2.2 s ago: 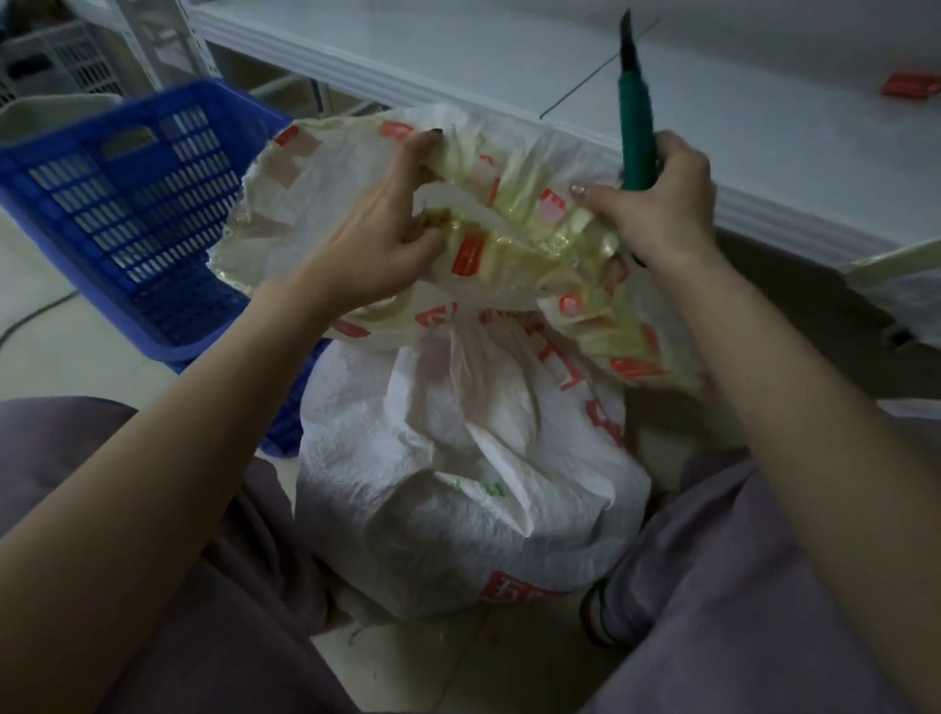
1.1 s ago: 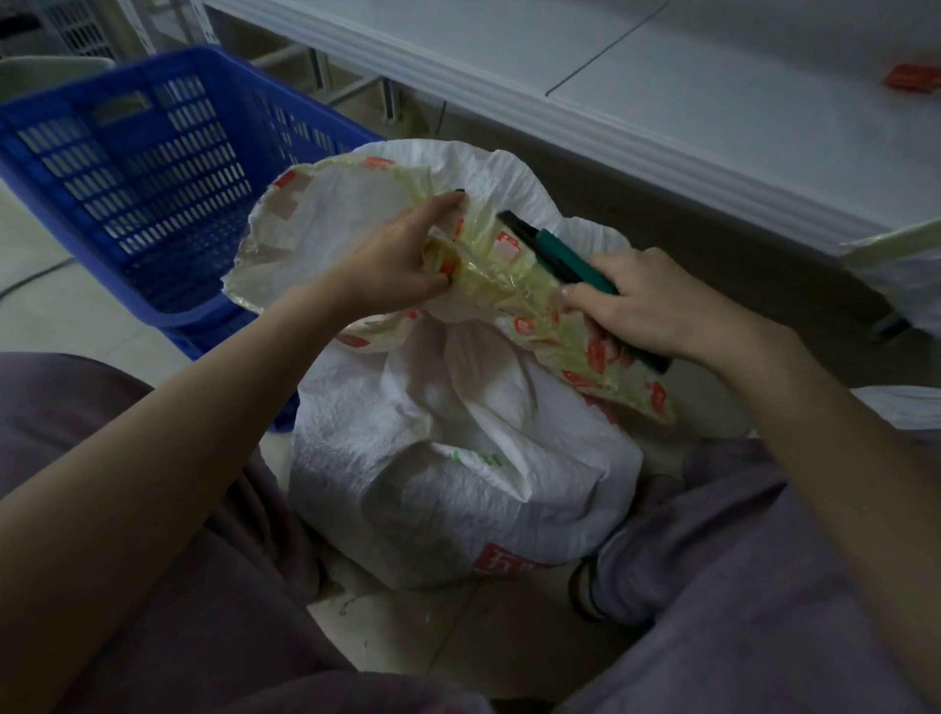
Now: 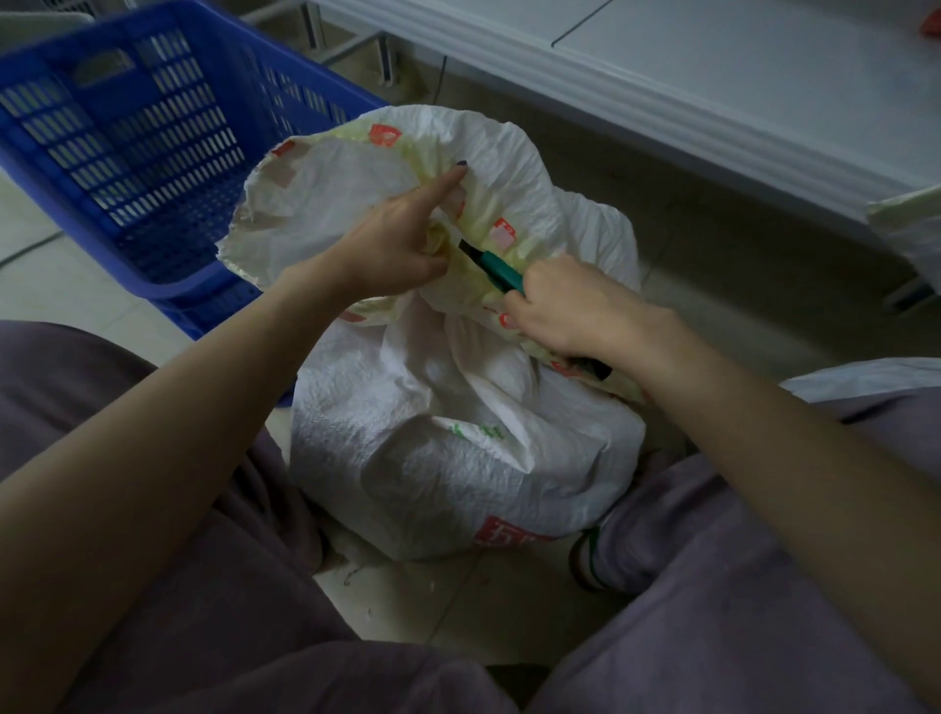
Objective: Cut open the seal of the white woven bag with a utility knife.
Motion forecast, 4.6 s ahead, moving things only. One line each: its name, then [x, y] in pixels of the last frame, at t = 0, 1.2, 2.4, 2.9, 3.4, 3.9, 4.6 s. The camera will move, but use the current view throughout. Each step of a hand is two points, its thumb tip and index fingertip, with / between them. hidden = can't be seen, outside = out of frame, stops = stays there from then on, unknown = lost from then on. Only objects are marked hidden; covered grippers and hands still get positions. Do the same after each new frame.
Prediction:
green utility knife: [512, 284] [538, 284] [607, 229] [717, 28] [631, 191] [593, 261] [571, 261]
white woven bag: [456, 336] [457, 330] [459, 325] [469, 310] [468, 334] [471, 345] [470, 342]
left hand: [444, 252]/[461, 158] [439, 237]/[453, 141] [423, 190]/[411, 99] [424, 189]/[427, 111] [455, 229]/[447, 153] [474, 255]/[478, 184] [472, 248]/[478, 175]
right hand: [508, 286]/[549, 309] [528, 286]/[568, 304] [560, 276]/[603, 254] [613, 102]/[649, 89] [581, 251]/[598, 238] [573, 272]/[589, 278] [558, 268]/[566, 264]

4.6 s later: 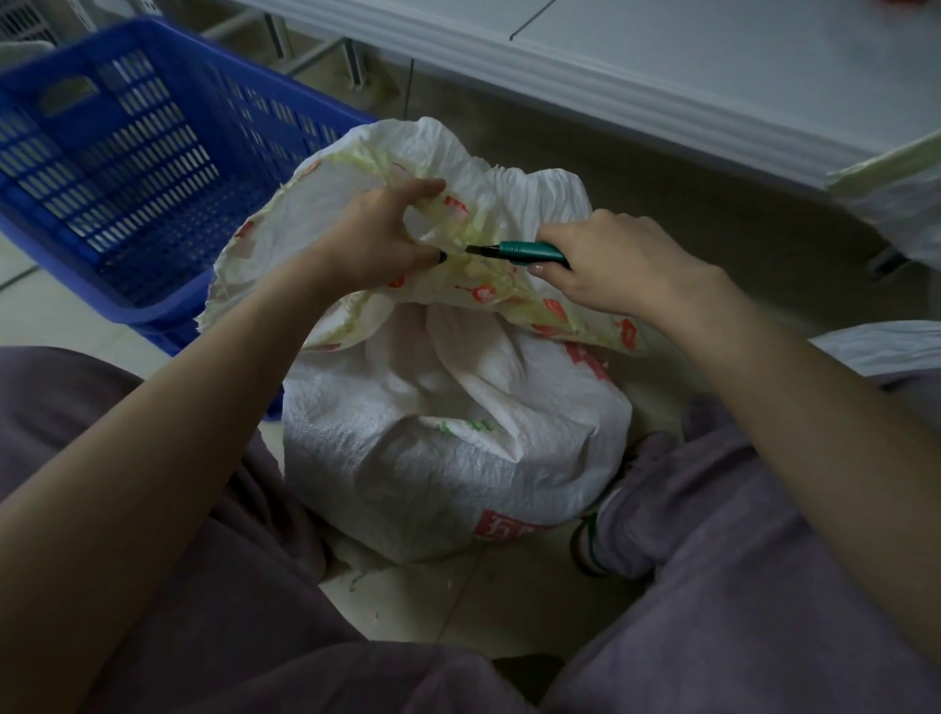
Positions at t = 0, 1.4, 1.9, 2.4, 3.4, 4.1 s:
green utility knife: [541, 253] [537, 267] [533, 259] [541, 267] [543, 192] [565, 120]
left hand: [442, 248]/[442, 175] [422, 244]/[423, 164] [424, 241]/[427, 153] [419, 236]/[424, 157] [374, 180]/[345, 95] [436, 223]/[401, 111]
right hand: [529, 261]/[538, 256] [530, 273]/[541, 265] [524, 263]/[537, 253] [534, 277]/[546, 270] [510, 258]/[528, 215] [519, 194]/[543, 146]

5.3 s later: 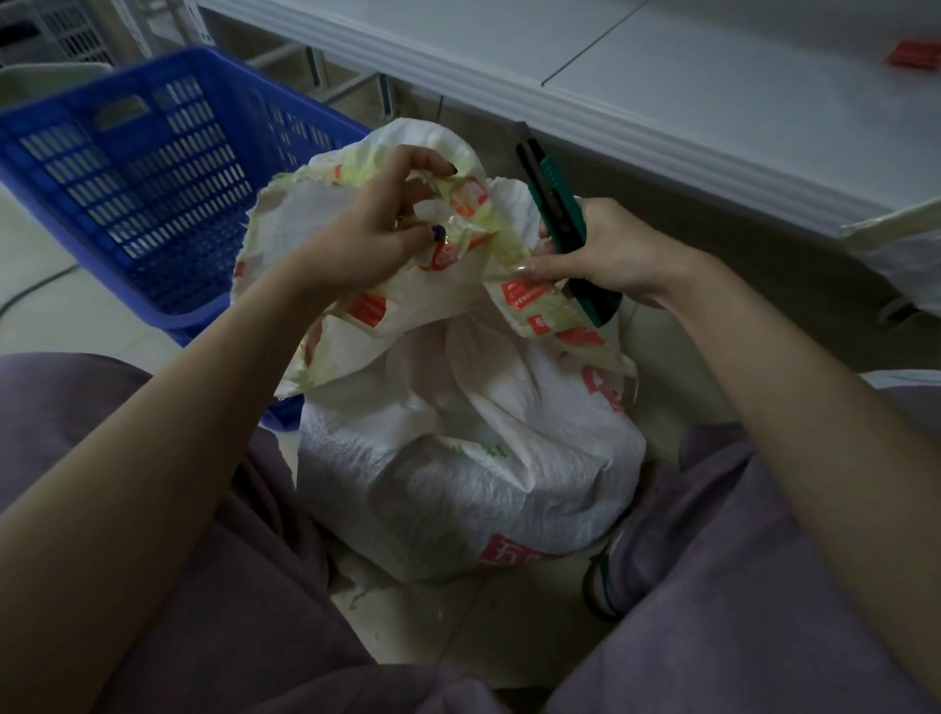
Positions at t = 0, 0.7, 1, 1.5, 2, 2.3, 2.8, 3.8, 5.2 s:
green utility knife: [562, 221] [547, 242] [536, 269] [524, 284] [516, 294] [543, 282] [521, 303] [512, 302] [529, 305]
left hand: [433, 234]/[445, 178] [444, 259]/[447, 194] [454, 275]/[462, 206] [458, 291]/[467, 220] [458, 286]/[467, 215] [445, 285]/[458, 213] [454, 289]/[467, 216] [452, 293]/[472, 224] [429, 280]/[442, 214]
right hand: [518, 276]/[536, 247] [519, 249]/[536, 261] [515, 270]/[532, 267] [503, 291]/[522, 285] [507, 297]/[525, 290] [522, 291]/[551, 296] [517, 306]/[539, 300] [520, 302]/[532, 295] [527, 306]/[549, 292]

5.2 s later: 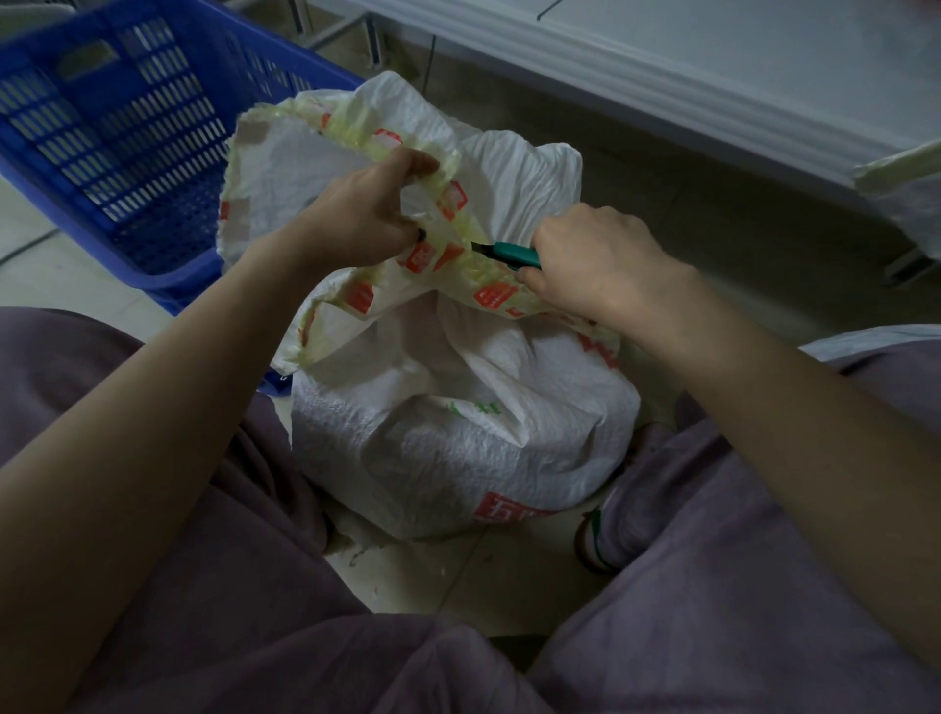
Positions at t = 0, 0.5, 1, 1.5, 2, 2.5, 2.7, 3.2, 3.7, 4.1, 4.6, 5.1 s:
green utility knife: [522, 258] [527, 250] [497, 265] [524, 246] [488, 267] [562, 237] [593, 206] [607, 136] [595, 135] [593, 191] [628, 149] [650, 77]
left hand: [417, 233]/[430, 161] [421, 231]/[434, 156] [433, 235]/[454, 154] [394, 236]/[421, 161] [408, 231]/[435, 154] [392, 214]/[403, 146] [396, 190]/[399, 124] [414, 164]/[433, 89] [508, 211]/[480, 161] [518, 244]/[489, 236] [499, 219]/[511, 189] [496, 213]/[508, 206]
right hand: [519, 258]/[543, 244] [516, 253]/[544, 242] [503, 262]/[511, 254] [496, 258]/[536, 268] [485, 271]/[508, 263] [527, 260]/[557, 264] [540, 253]/[583, 228] [539, 180]/[577, 151] [516, 173]/[563, 169] [524, 225]/[543, 220] [561, 178]/[581, 167] [569, 144]/[625, 111]

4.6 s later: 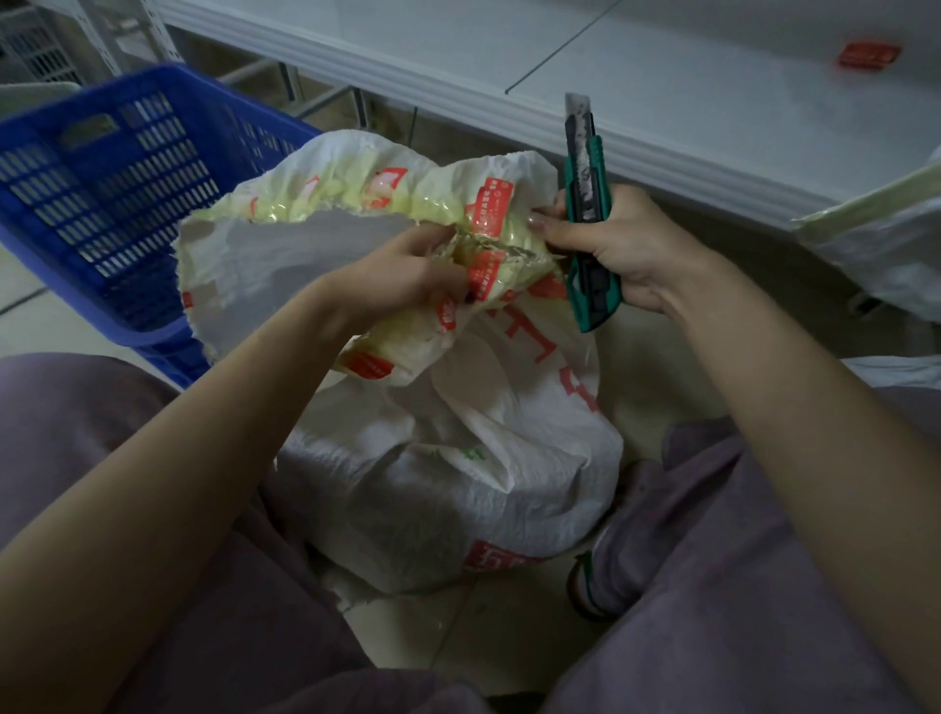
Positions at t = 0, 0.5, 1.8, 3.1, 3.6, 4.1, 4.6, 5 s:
green utility knife: [587, 210] [601, 150] [541, 272] [531, 284] [543, 252] [503, 270] [498, 290] [494, 286]
left hand: [473, 275]/[483, 248] [469, 269]/[480, 262] [463, 286]/[464, 228] [452, 278]/[460, 219] [449, 283]/[456, 225] [436, 290]/[441, 228] [418, 284]/[427, 226] [413, 282]/[422, 221]
right hand: [528, 236]/[545, 227] [533, 207]/[582, 178] [525, 283]/[547, 296] [527, 295]/[556, 299] [532, 254]/[532, 260] [491, 288]/[481, 238] [508, 300]/[459, 250] [507, 297]/[465, 246]

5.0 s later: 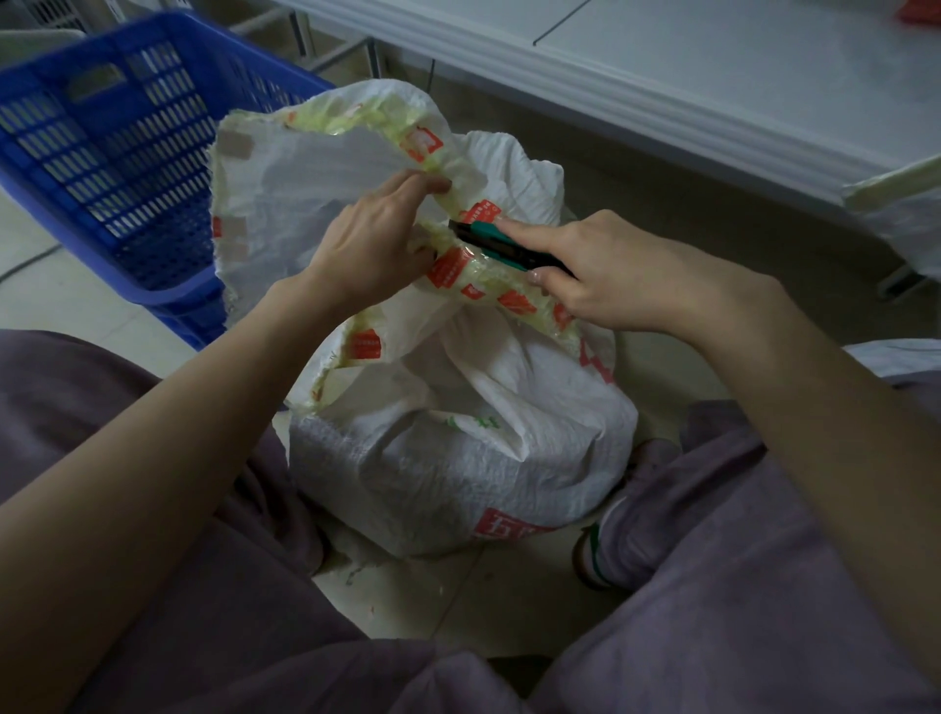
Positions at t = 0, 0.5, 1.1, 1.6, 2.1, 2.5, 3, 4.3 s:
green utility knife: [519, 250] [505, 253] [478, 251] [492, 256] [489, 269] [486, 234] [498, 252] [620, 244]
left hand: [432, 245]/[443, 181] [417, 239]/[433, 182] [408, 241]/[428, 182] [416, 240]/[444, 175] [373, 230]/[394, 164] [396, 242]/[420, 170] [391, 237]/[406, 167] [473, 209]/[490, 136]
right hand: [533, 262]/[490, 207] [515, 260]/[474, 217] [495, 254]/[455, 226] [506, 251]/[467, 232] [496, 269]/[465, 257] [487, 238]/[448, 203] [498, 258]/[453, 239] [622, 258]/[584, 219]

